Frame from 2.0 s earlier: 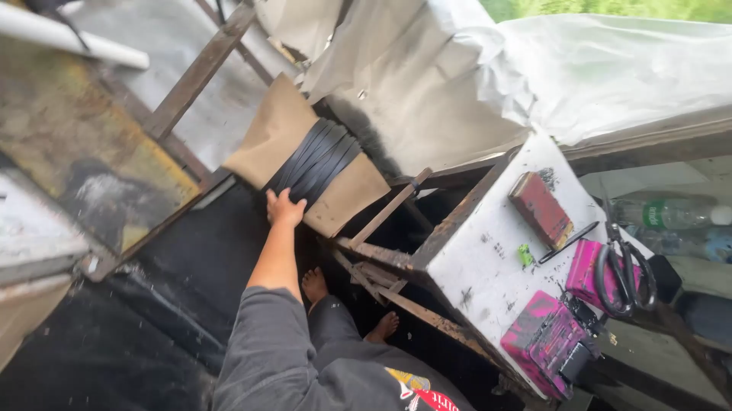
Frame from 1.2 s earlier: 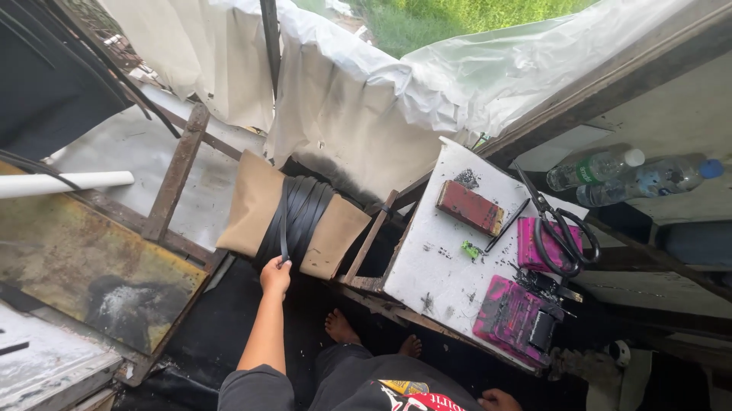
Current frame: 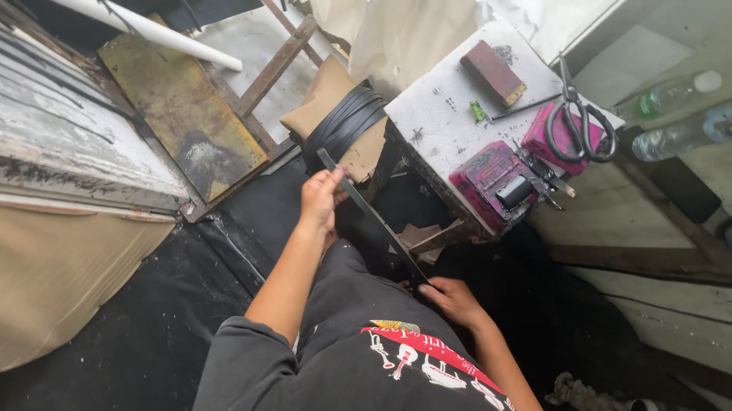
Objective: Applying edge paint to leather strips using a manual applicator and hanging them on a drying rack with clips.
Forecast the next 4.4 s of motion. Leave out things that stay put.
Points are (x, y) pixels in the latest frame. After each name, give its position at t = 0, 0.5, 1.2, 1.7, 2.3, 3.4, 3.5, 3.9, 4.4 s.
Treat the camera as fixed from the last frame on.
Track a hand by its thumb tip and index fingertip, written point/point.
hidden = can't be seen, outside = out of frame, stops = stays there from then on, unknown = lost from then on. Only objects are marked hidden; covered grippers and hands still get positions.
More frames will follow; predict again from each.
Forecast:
black leather strip: (373, 217) (414, 217) (428, 231) (451, 257) (499, 269) (557, 122) (559, 121) (550, 111) (471, 57)
left hand: (340, 169)/(343, 172) (292, 108)/(294, 108) (300, 159)/(307, 176) (417, 253)/(441, 233) (399, 203)/(408, 202) (471, 102)/(482, 100) (473, 104)/(485, 101) (463, 90)/(474, 87) (412, 41)/(418, 34)
right hand: (423, 289)/(421, 293) (536, 323)/(538, 316) (564, 299)/(576, 294) (474, 257)/(478, 260) (618, 359)/(624, 358) (521, 186)/(528, 185) (518, 185)/(524, 185) (524, 187)/(527, 191) (526, 184)/(523, 179)

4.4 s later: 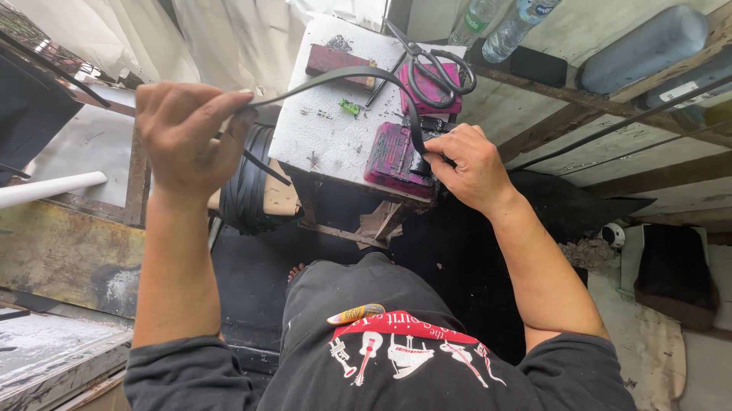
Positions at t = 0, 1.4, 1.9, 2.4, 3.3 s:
black leather strip: (315, 81) (302, 123) (309, 124) (317, 125) (417, 160)
left hand: (252, 102)/(253, 93) (395, 157)/(403, 154) (402, 159)/(411, 156) stops
right hand: (429, 152)/(424, 150) (419, 156)/(418, 162) (433, 159)/(432, 165) (462, 164)/(461, 172) (538, 186)/(534, 191)

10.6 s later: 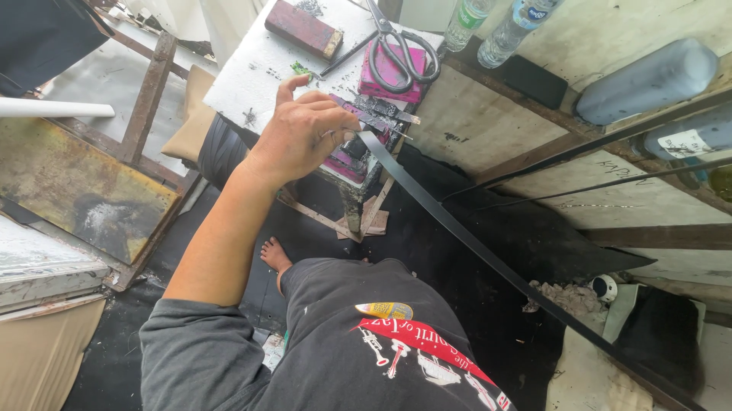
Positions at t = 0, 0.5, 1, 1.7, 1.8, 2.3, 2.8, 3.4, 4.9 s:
black leather strip: (515, 280) (525, 291) (553, 309) (503, 293) (503, 290) (531, 316) (659, 393) outside outside
left hand: (348, 132)/(355, 132) (375, 142)/(374, 138) (445, 155)/(435, 160) (536, 137)/(499, 133) (549, 144)/(512, 134) (699, 226)/(678, 218) outside outside unknown

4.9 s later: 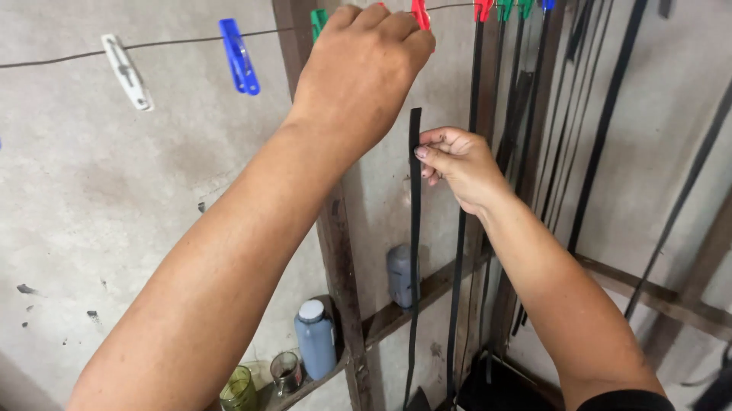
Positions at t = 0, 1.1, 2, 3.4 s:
black leather strip: (414, 268) (418, 230) (418, 215) (419, 207)
red clothespin: (420, 14) (429, 1) outside (429, 20)
left hand: (379, 64)/(405, 63) (435, 10)/(414, 2) outside outside/(417, 9)
right hand: (418, 150)/(419, 145) (407, 107)/(405, 101) (408, 94)/(404, 87) (409, 76)/(407, 69)

